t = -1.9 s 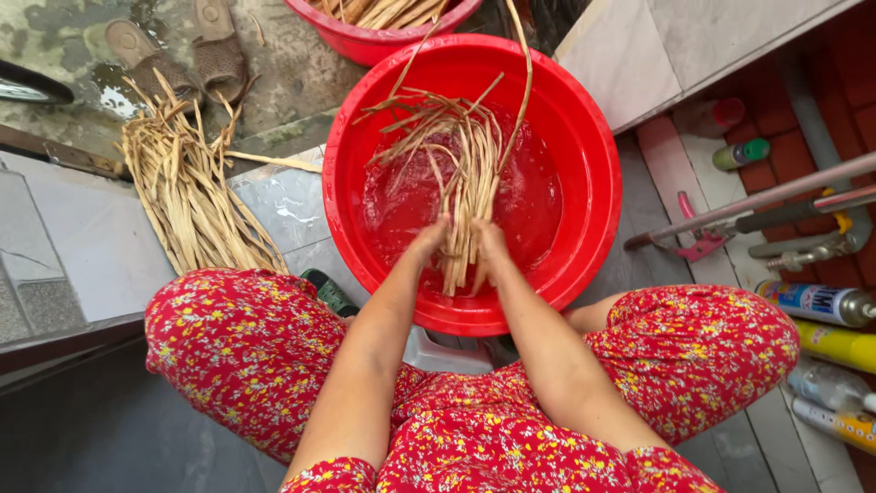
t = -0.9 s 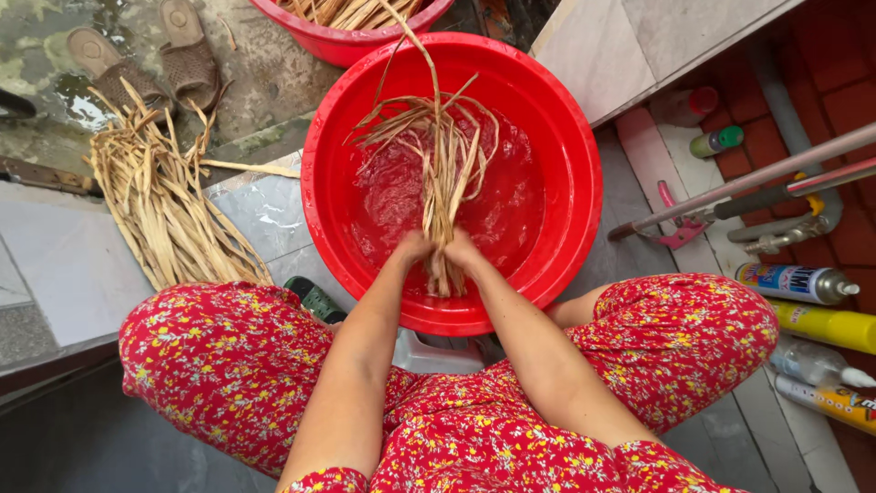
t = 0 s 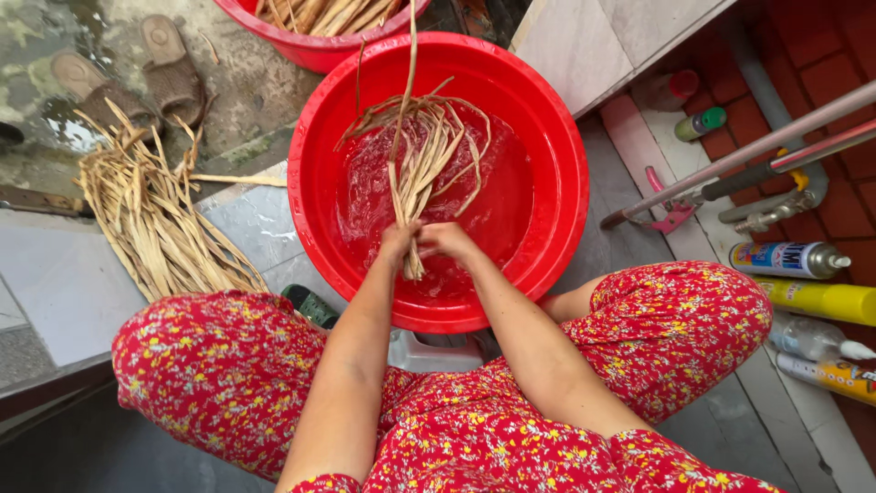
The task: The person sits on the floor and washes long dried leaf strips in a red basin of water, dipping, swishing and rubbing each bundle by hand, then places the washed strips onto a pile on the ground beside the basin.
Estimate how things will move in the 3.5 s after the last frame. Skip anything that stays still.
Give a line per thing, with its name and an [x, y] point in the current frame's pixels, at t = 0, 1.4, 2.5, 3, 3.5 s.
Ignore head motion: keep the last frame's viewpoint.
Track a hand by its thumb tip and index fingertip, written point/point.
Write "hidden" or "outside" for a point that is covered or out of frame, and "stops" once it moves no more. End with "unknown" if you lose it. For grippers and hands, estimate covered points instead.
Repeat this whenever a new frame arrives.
bundle of dried leaf strips: [422, 167] [393, 155] [339, 144] [370, 146] [380, 145]
left hand: [429, 211]/[427, 219] [397, 223]/[390, 200] [347, 161]/[356, 178] [380, 177]/[393, 193] [387, 216]/[384, 212]
right hand: [412, 222]/[406, 222] [456, 197]/[467, 187] [589, 104]/[559, 116] [417, 174]/[418, 198] [467, 191]/[464, 187]

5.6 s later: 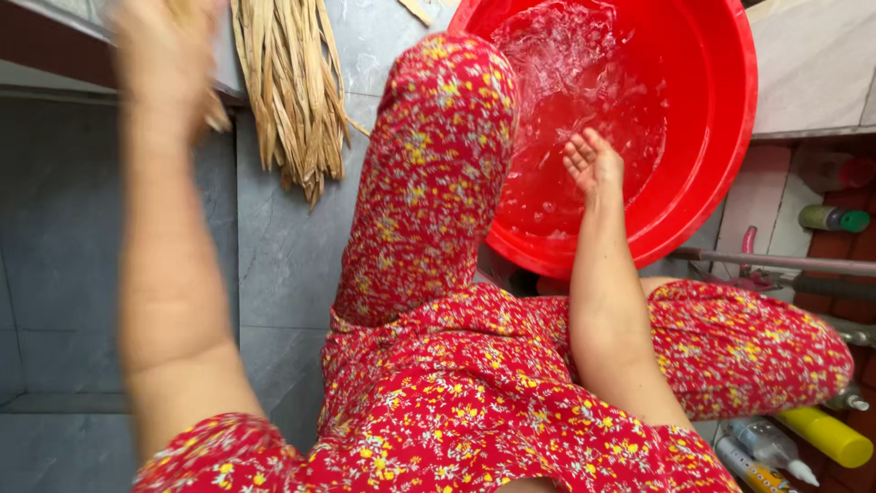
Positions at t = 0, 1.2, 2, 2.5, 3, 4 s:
single dried leaf strip: [413, 10] outside outside [618, 25] [543, 68] [573, 83]
right hand: [591, 123]/[582, 119] [528, 199]/[523, 197] [517, 127]/[507, 119] [550, 161]/[550, 159] [499, 150]/[495, 153] [493, 110]/[474, 131]

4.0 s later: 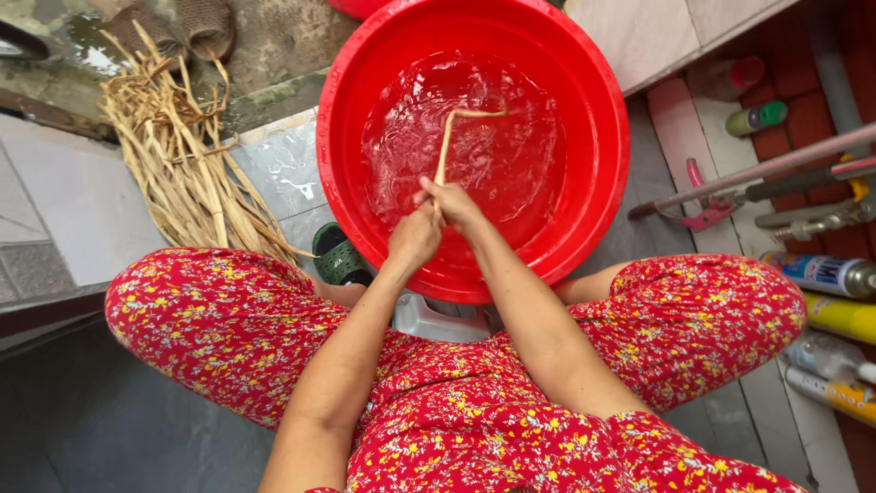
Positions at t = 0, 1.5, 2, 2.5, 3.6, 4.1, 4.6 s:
single dried leaf strip: [449, 126] [414, 176] [422, 184] [420, 124] [448, 174] [333, 141] [306, 133]
left hand: [438, 213]/[435, 222] [388, 168]/[387, 151] [418, 183]/[412, 191] [318, 110]/[335, 97] [416, 145]/[413, 144] [330, 182]/[325, 161] [247, 251]/[225, 245]
right hand: [417, 165]/[411, 188] [423, 188]/[422, 182] [427, 181]/[427, 186] [532, 156]/[536, 140] [461, 130]/[464, 111] unknown

